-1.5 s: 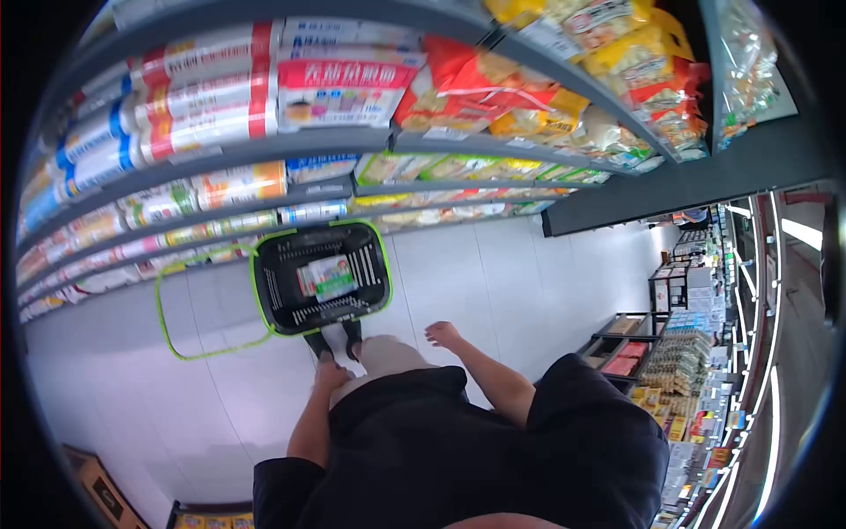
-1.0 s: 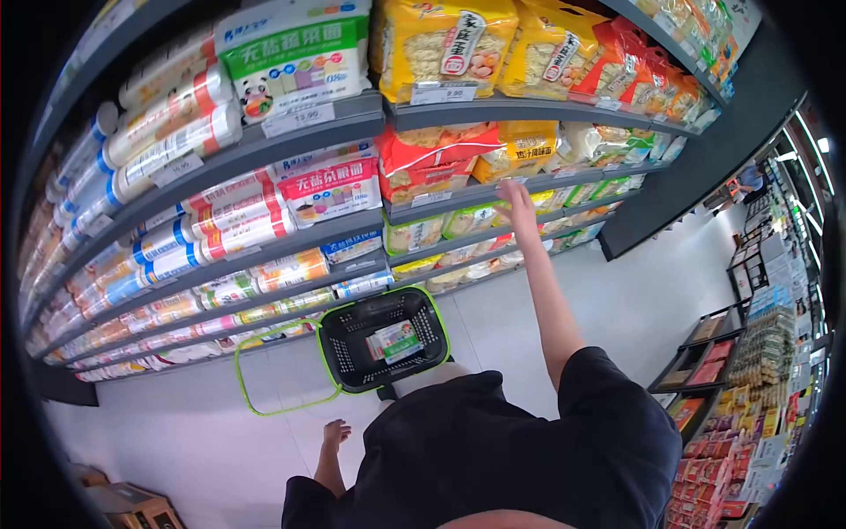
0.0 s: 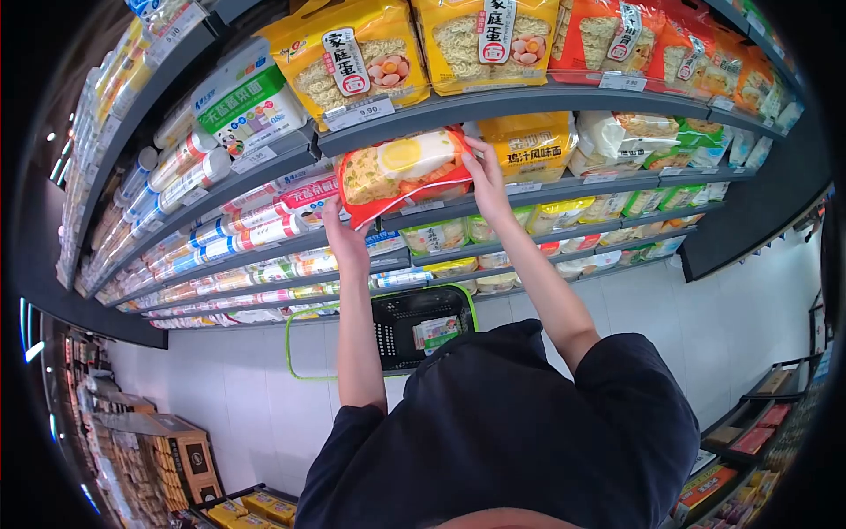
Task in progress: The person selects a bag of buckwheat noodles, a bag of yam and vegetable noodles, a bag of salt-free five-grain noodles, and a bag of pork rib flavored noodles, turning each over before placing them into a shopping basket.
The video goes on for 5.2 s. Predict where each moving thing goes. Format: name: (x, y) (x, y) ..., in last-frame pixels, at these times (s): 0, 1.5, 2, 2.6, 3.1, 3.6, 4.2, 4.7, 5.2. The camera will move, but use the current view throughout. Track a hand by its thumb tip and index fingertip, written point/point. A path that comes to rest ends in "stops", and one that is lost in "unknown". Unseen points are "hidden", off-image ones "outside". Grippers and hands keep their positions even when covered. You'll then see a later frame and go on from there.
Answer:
red and white noodle bag: (403, 172) (461, 304) (418, 364) (425, 405) (403, 373) (399, 419) (380, 471) (377, 410) (390, 331)
left hand: (330, 207)/(336, 192) (385, 343)/(411, 316) (381, 357)/(409, 330) (374, 377)/(399, 350) (377, 394)/(399, 370) (368, 454)/(385, 436) (372, 481)/(385, 469) (358, 428)/(370, 422) (386, 408)/(387, 416)
right hand: (462, 158)/(462, 145) (505, 258)/(489, 262) (435, 293)/(411, 272) (414, 340)/(408, 333) (407, 330)/(412, 337) (404, 400)/(414, 401) (362, 478)/(369, 476) (351, 409)/(359, 411) (377, 333)/(385, 331)

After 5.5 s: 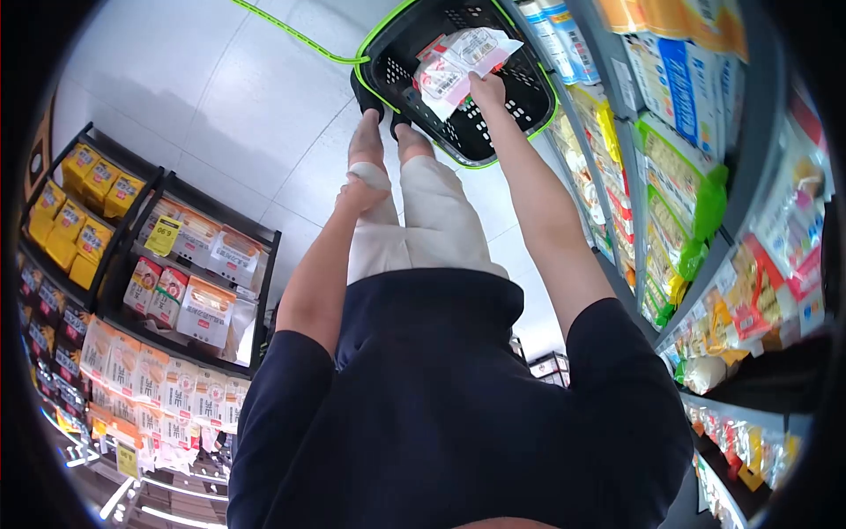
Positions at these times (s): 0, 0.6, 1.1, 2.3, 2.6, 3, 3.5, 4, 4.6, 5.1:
red and white noodle bag: (463, 69) (430, 44) stops
left hand: (387, 194)/(343, 174) (373, 151)/(340, 141) (373, 150)/(341, 141) (312, 220)/(311, 216) (337, 227)/(333, 221) (438, 248)/(433, 237) (568, 312)/(564, 302) (670, 394)/(680, 379) (701, 396)/(710, 376) (696, 395)/(708, 376)
right hand: (469, 73)/(473, 79) (430, 41)/(436, 48) (424, 47)/(428, 52) (411, 301)/(419, 296) (428, 317)/(424, 317) (455, 322)/(448, 320) (525, 330)/(519, 323) (626, 378)/(629, 365) (683, 386)/(688, 369) (677, 390)/(684, 378)

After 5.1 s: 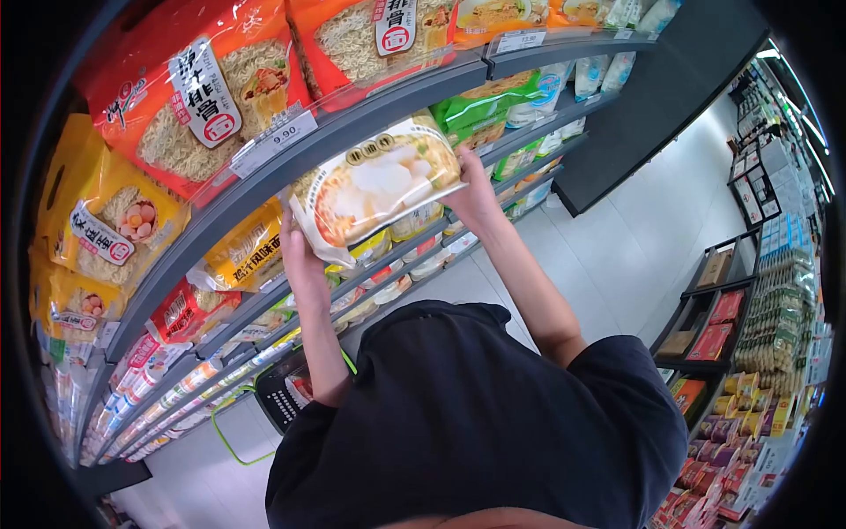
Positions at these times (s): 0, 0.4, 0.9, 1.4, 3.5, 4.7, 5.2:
white yam noodle bag: (377, 185) (386, 221) (405, 273) (434, 364) outside (189, 497) (195, 502)
left hand: (295, 232)/(292, 210) (339, 263)/(319, 242) (360, 317)/(339, 295) (382, 428)/(371, 389) outside (187, 528)/(187, 517) (193, 524)/(193, 512)
right hand: (458, 150)/(433, 152) (468, 201)/(450, 184) (490, 256)/(468, 241) (532, 348)/(506, 331) (266, 524)/(270, 521) (174, 486)/(175, 478) (175, 498)/(178, 491)

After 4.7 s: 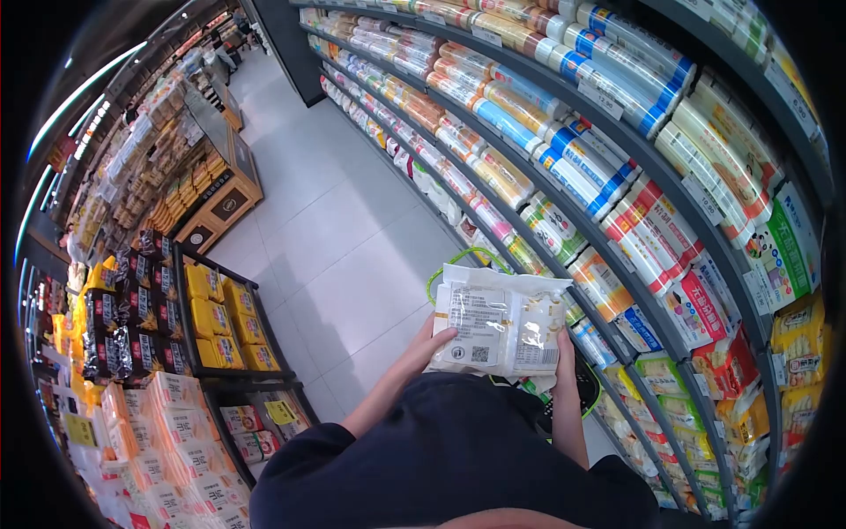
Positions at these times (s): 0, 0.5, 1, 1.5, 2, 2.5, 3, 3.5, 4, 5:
white yam noodle bag: (500, 321) (473, 318) (503, 350) (518, 386) (510, 433) (476, 489) (480, 476) (491, 466) (491, 452) (515, 457)
left hand: (455, 330)/(452, 309) (421, 304)/(428, 291) (472, 320)/(479, 309) (505, 354)/(508, 338) (501, 408)/(504, 393) (463, 485)/(477, 461) (470, 467)/(485, 443) (478, 453)/(496, 430) (478, 430)/(504, 408) (499, 435)/(539, 415)
right hand: (558, 331)/(551, 317) (534, 329)/(528, 318) (554, 380)/(546, 371) (559, 430)/(562, 418) (547, 488)/(540, 468) outside/(508, 520) outside/(512, 509) (522, 526)/(521, 502) (538, 508)/(542, 483) (556, 478)/(558, 484)

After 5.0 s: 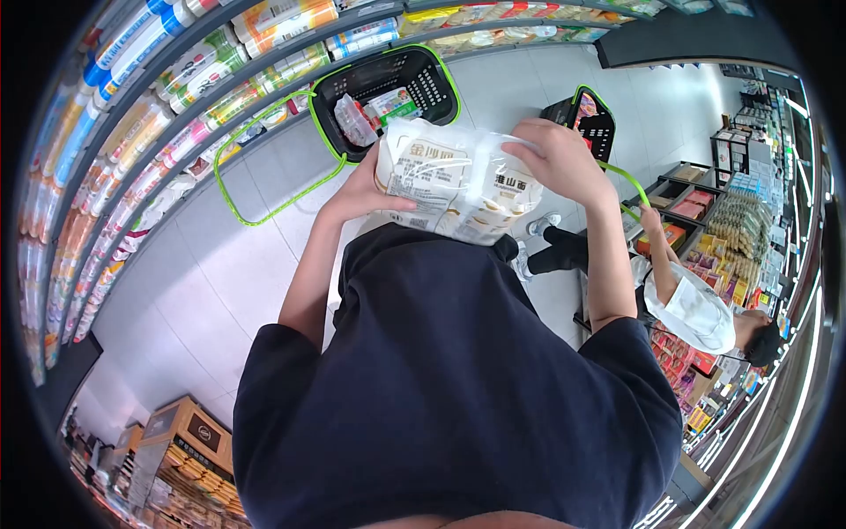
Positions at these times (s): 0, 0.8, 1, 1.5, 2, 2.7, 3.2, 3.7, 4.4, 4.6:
white yam noodle bag: (456, 181) (402, 88) (390, 88) (382, 93) (376, 104) stops
left hand: (412, 205)/(403, 136) (331, 230)/(327, 233) (338, 235)/(335, 241) (352, 217)/(350, 223) (360, 237)/(358, 244) (350, 244)/(348, 247) (381, 187)/(378, 188) (481, 158)/(473, 158) (506, 105)/(500, 107) (551, 41)/(546, 43)
right hand: (511, 147)/(522, 146) (415, 82)/(420, 85) (400, 77)/(402, 80) (392, 92)/(395, 93) (386, 108)/(386, 109) (466, 181)/(466, 186) (500, 246)/(498, 249) (579, 215)/(575, 216) (591, 187)/(588, 188) (599, 168)/(596, 169)

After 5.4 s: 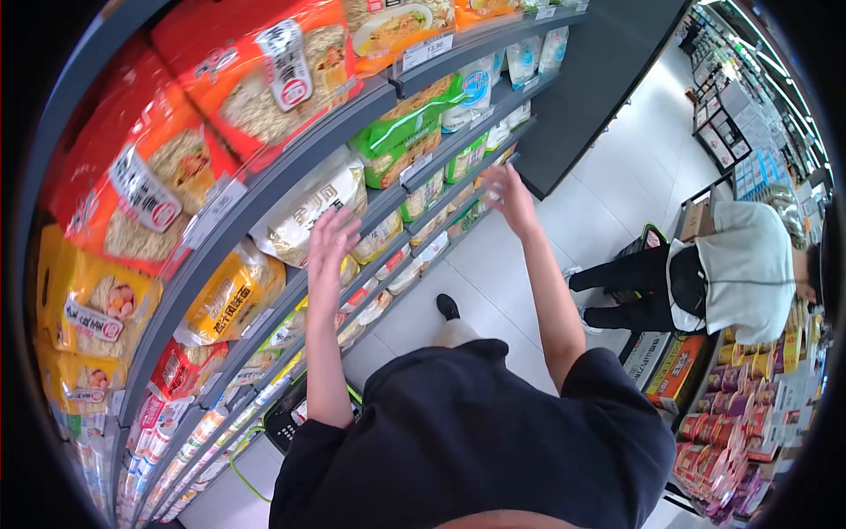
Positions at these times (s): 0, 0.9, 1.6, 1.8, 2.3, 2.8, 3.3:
green pork rib noodle bag: (407, 116) (415, 121) (429, 147) (430, 155) (437, 181) (409, 255) (386, 426)
left hand: (341, 232)/(337, 206) (350, 139)/(345, 134) (415, 167)/(375, 167) (415, 176)/(374, 180) (419, 199)/(379, 206) (390, 300)/(358, 297) (391, 489)/(369, 466)
right hand: (511, 167)/(491, 168) (472, 79)/(460, 83) (473, 104)/(466, 89) (473, 115)/(460, 101) (484, 142)/(467, 128) (447, 179)/(428, 180) (381, 366)/(369, 371)

